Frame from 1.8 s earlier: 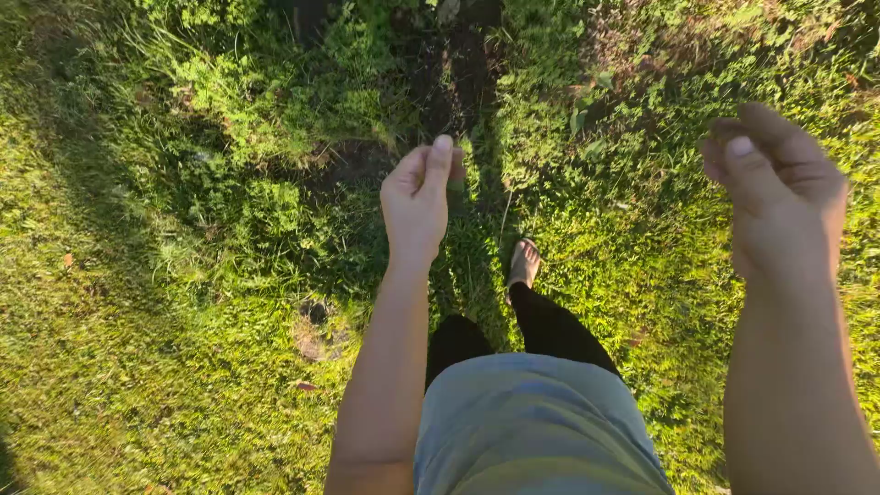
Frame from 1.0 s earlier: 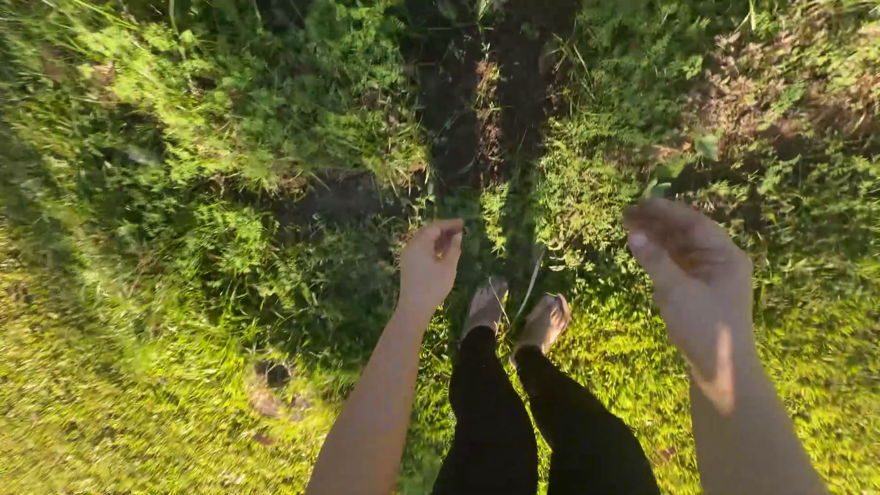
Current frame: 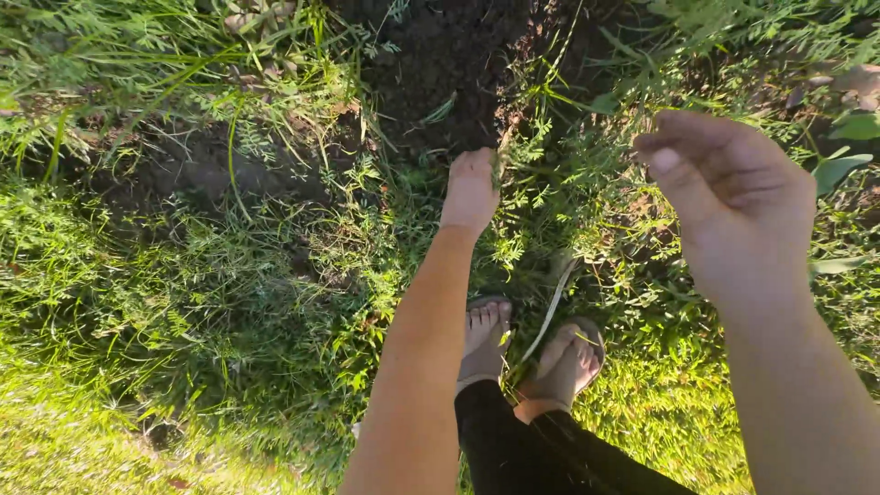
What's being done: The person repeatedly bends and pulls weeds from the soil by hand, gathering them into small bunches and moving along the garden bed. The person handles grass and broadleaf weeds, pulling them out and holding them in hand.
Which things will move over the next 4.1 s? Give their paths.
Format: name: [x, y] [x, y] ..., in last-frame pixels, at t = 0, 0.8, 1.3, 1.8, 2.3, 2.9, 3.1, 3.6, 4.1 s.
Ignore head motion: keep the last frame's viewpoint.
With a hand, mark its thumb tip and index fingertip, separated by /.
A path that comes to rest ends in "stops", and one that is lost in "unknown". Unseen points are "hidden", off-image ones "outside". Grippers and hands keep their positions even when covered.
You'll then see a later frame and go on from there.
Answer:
leafy green weed bunch: [500, 162] [500, 84] [499, 145] [502, 145] [517, 134] [587, 167] [578, 158] [543, 180] hidden
left hand: [489, 190]/[491, 155] [509, 103]/[529, 87] [481, 160]/[497, 130] [480, 165]/[504, 155] [484, 171]/[493, 135] [555, 183]/[576, 152] [549, 181]/[559, 139] [564, 227]/[587, 215] unknown
right hand: [661, 163]/[669, 127] [665, 169]/[669, 130] [514, 183]/[535, 161] [533, 182]/[533, 171] [561, 175]/[547, 175] [750, 243]/[715, 250] [759, 245]/[724, 252] outside/[832, 276] unknown

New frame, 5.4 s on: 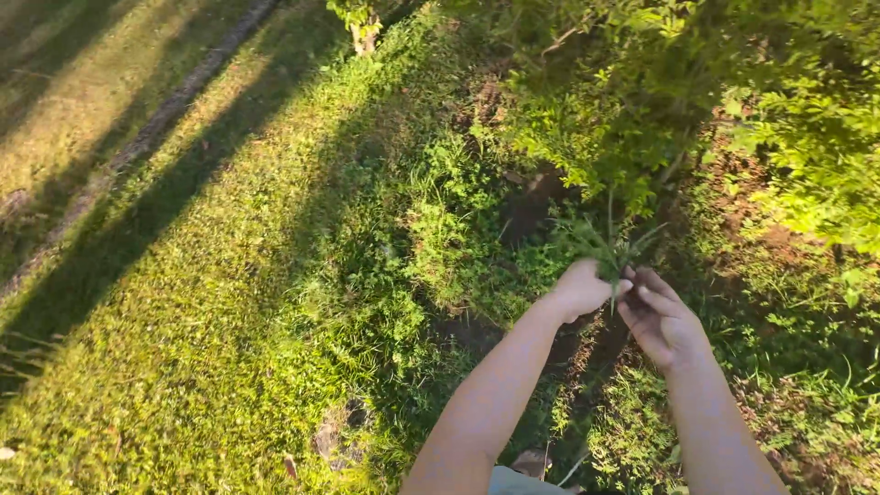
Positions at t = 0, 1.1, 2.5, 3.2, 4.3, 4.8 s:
leafy green weed bunch: [609, 252] [453, 334] hidden hidden hidden hidden
left hand: [619, 290]/[615, 276] [473, 347]/[474, 357] [372, 299]/[389, 310] [544, 345]/[545, 347] [647, 389]/[647, 383] [652, 401]/[648, 396]
right hand: [643, 289]/[645, 272] [504, 348]/[499, 338] [497, 350]/[508, 336] [730, 477]/[740, 462] outside [761, 466]/[765, 454]

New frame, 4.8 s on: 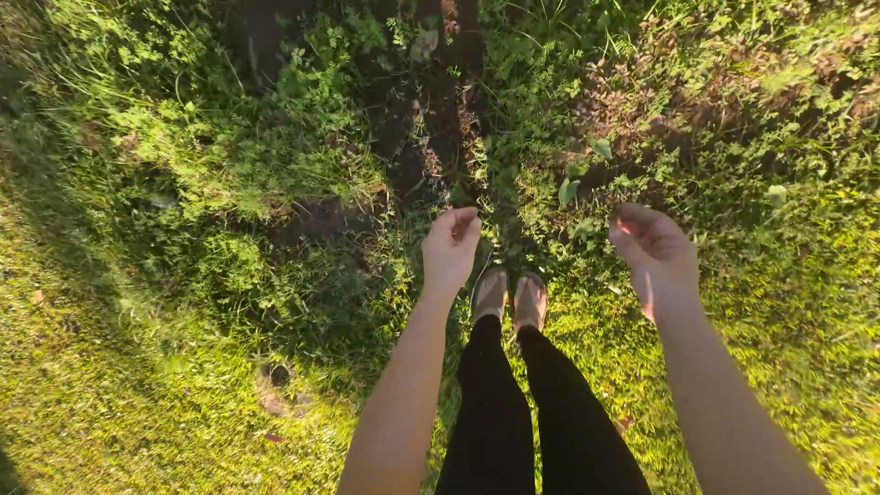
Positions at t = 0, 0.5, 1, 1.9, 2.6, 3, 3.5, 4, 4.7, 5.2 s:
small mixed weed bunch: hidden hidden hidden [490, 186] [510, 192] [509, 214] [521, 203] [522, 202] [556, 191] [528, 179]
left hand: [480, 223]/[476, 214] [479, 192]/[484, 181] [493, 164]/[495, 160] [492, 200]/[492, 197] [494, 195]/[502, 188] [495, 218]/[505, 205] [468, 200]/[476, 183] [461, 179]/[458, 178] [482, 206]/[481, 200] [482, 192]/[484, 186]
right hand: [614, 235]/[617, 213] [555, 187]/[556, 173] [545, 189]/[545, 177] [543, 196]/[544, 187] [547, 188]/[549, 178] [509, 217]/[503, 185] [508, 212]/[504, 208] [507, 212]/[509, 206] [542, 197]/[540, 188] [467, 215]/[537, 169]

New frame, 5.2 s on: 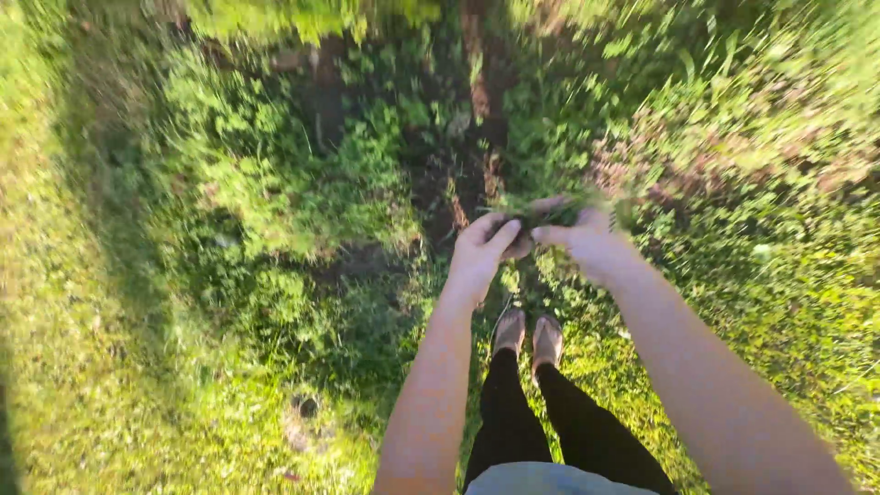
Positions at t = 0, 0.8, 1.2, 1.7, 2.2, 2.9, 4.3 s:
small mixed weed bunch: [550, 216] [693, 209] [756, 213] [632, 179] [556, 191] [356, 248] [144, 363]
left hand: [515, 226]/[515, 222] [639, 233]/[640, 209] [672, 217]/[666, 210] [555, 194]/[557, 191] [494, 219]/[511, 225] [367, 272]/[375, 257] [155, 375]/[158, 367]
right hand: [508, 236]/[556, 210] [655, 233]/[658, 195] [712, 228]/[717, 208] [598, 188]/[614, 163] [550, 194]/[546, 171] [395, 291]/[340, 235] [136, 358]/[129, 339]

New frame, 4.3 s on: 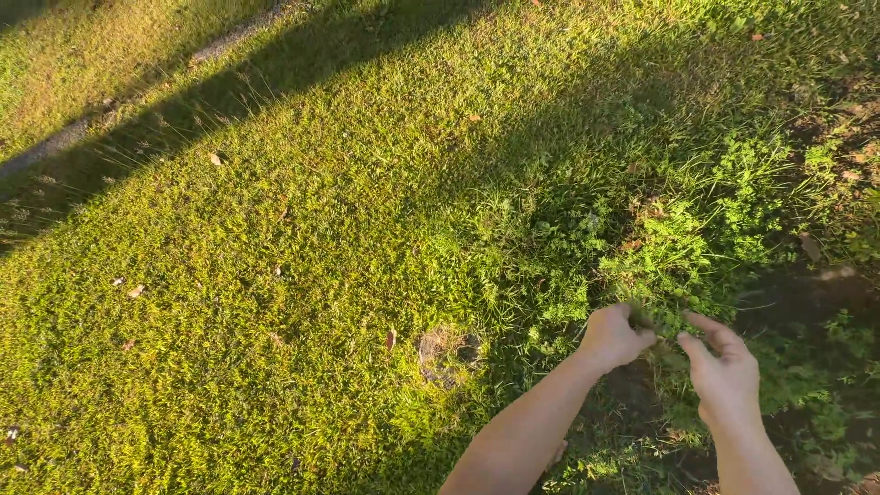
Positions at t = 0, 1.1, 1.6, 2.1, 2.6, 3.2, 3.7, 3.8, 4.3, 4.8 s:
left hand: [648, 341]/[645, 333] [624, 324]/[632, 314] [763, 384]/[761, 383] outside/[814, 488] outside outside outside outside [826, 379]/[823, 368] [833, 376]/[824, 364]
right hand: [686, 340]/[690, 320] [707, 359]/[710, 340] [844, 410]/[850, 388] outside outside outside outside outside outside outside

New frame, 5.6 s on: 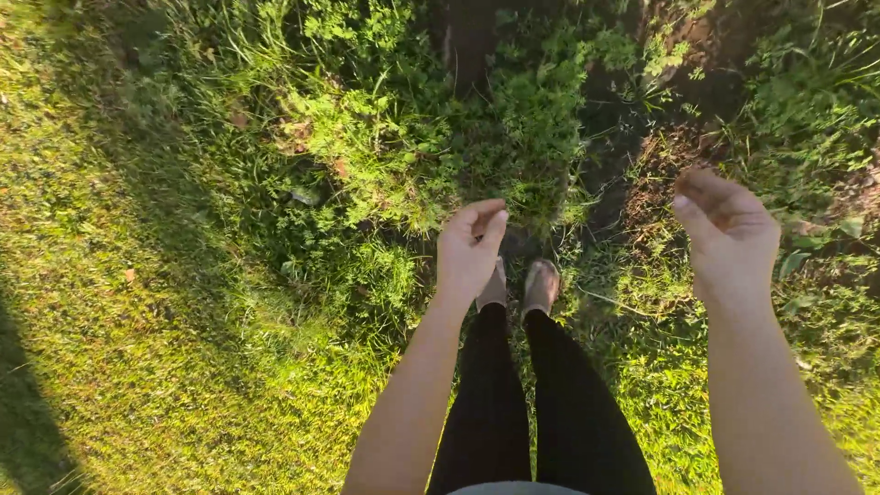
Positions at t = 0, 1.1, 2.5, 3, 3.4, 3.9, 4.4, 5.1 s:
long-bladed grass bunch: hidden [562, 190] [635, 207] [683, 218] [829, 215] outside outside outside
left hand: [503, 221]/[503, 207] [547, 201]/[567, 194] [564, 161]/[563, 163] [641, 169]/[638, 169] [836, 211]/[837, 202] outside outside outside
right hand: [681, 206]/[692, 178] [556, 202]/[560, 194] [627, 198]/[630, 199] [671, 210]/[677, 204] [785, 211]/[805, 201] outside outside outside

